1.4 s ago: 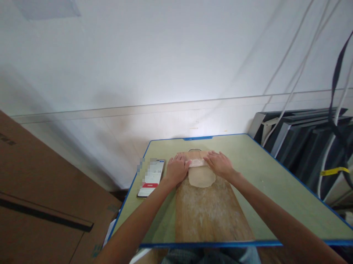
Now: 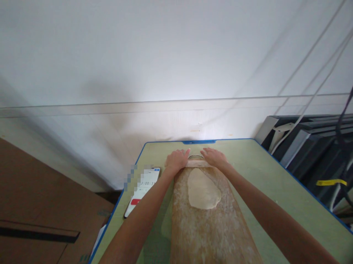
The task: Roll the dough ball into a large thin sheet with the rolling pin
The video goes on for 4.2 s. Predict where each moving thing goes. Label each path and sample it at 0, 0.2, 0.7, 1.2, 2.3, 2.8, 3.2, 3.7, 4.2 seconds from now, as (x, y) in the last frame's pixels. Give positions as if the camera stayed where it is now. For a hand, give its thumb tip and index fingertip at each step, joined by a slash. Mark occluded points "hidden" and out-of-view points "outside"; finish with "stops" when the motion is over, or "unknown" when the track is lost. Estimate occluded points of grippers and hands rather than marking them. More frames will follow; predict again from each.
wooden rolling pin: (197, 164) (198, 166) (198, 170) (197, 164) (197, 165) (197, 169) (196, 172) (196, 173) (198, 177)
left hand: (189, 151)/(184, 156) (190, 154)/(183, 159) (189, 166)/(185, 164) (186, 155)/(181, 160) (188, 159)/(182, 161) (187, 167)/(184, 163) (185, 175)/(184, 172) (180, 180)/(182, 179) (178, 183)/(180, 183)
right hand: (202, 153)/(202, 154) (202, 155)/(203, 156) (204, 166)/(202, 160) (202, 156)/(202, 156) (204, 162)/(203, 160) (205, 165)/(203, 162) (208, 172)/(208, 171) (210, 176)/(208, 173) (213, 178)/(210, 174)

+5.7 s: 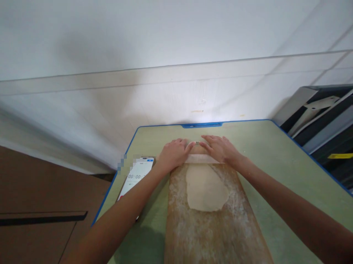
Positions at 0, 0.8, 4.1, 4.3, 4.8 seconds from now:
wooden rolling pin: (199, 159) (199, 158) (206, 172) (206, 177) (209, 185)
left hand: (194, 144)/(188, 146) (190, 145)/(182, 148) (192, 157)/(187, 149) (197, 166)/(188, 153) (199, 183)/(188, 164)

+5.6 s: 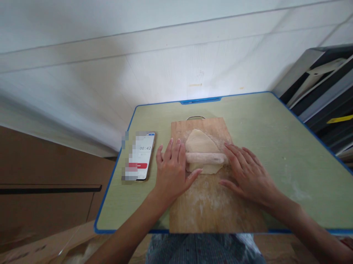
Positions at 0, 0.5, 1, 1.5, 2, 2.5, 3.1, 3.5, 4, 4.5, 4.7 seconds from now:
wooden rolling pin: (205, 158) (206, 163) (207, 169) (209, 175) (208, 173) (211, 153) (213, 153) (211, 160) (208, 171) (206, 181) (206, 183)
left hand: (201, 168)/(184, 145) (200, 180)/(185, 156) (195, 188)/(185, 164) (194, 198)/(185, 173) (191, 179)/(186, 158) (198, 136)/(193, 128) (206, 123)/(194, 114) (203, 134)/(192, 121) (197, 149)/(190, 139) (188, 168)/(178, 152) (187, 176)/(176, 157)
right hand: (217, 180)/(223, 149) (219, 195)/(226, 158) (219, 207)/(228, 166) (222, 215)/(230, 175) (230, 180)/(224, 168) (233, 165)/(229, 161) (225, 163)/(224, 143) (221, 176)/(224, 154) (217, 198)/(224, 171) (221, 206)/(222, 179) (230, 199)/(223, 180)

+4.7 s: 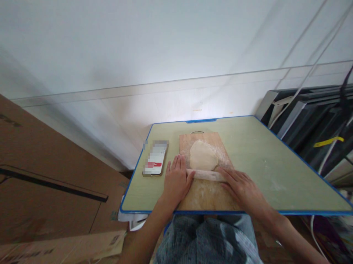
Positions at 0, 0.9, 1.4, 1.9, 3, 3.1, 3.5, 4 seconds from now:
wooden rolling pin: (206, 175) (191, 159) (195, 158) (200, 160) (210, 163) (210, 161) (213, 159) (211, 156)
left hand: (192, 170)/(184, 157) (186, 168)/(181, 158) (186, 165)/(181, 157) (192, 166)/(183, 157) (198, 150)/(194, 141) (201, 146)/(198, 138) (210, 133)/(206, 131) (205, 135)/(199, 132)
right hand: (223, 184)/(218, 172) (190, 137)/(191, 134) (204, 139)/(201, 134) (217, 150)/(215, 143) (221, 171)/(225, 159) (221, 169)/(222, 159) (228, 166)/(222, 157) (227, 159)/(223, 151)

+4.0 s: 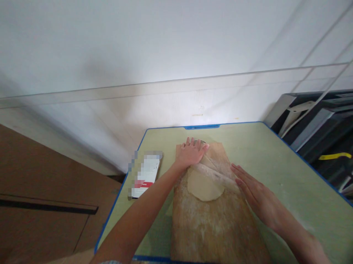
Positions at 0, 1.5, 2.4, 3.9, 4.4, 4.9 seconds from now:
wooden rolling pin: (215, 175) (202, 197) (195, 178) (210, 196) (209, 174) (208, 172)
left hand: (208, 147)/(200, 141) (181, 180)/(186, 167) (181, 201)/(183, 179) (205, 227)/(194, 200) (197, 167)/(193, 156) unknown
right hand: (237, 184)/(230, 169) (233, 231)/(219, 207) (207, 162)/(196, 153) (234, 195)/(229, 176) (227, 166)/(222, 158) (223, 167)/(218, 159)

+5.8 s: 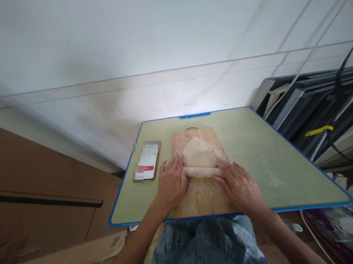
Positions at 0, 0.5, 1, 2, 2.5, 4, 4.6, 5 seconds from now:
wooden rolling pin: (201, 172) (201, 183) (196, 184) (198, 185) (196, 184) (195, 185) stops
flat sheet of dough: (199, 155) (199, 155) (199, 155) (205, 157) (185, 146) (195, 154) (206, 145) (200, 149)
left hand: (183, 171)/(183, 157) (184, 194)/(182, 174) (172, 150)/(180, 151) (200, 145)/(199, 132) (188, 128)/(184, 117) (197, 143)/(193, 142) (200, 132)/(201, 129) (188, 153)/(188, 153)
right hand: (217, 179)/(216, 166) (222, 194)/(217, 178) (218, 189)/(215, 181) stops

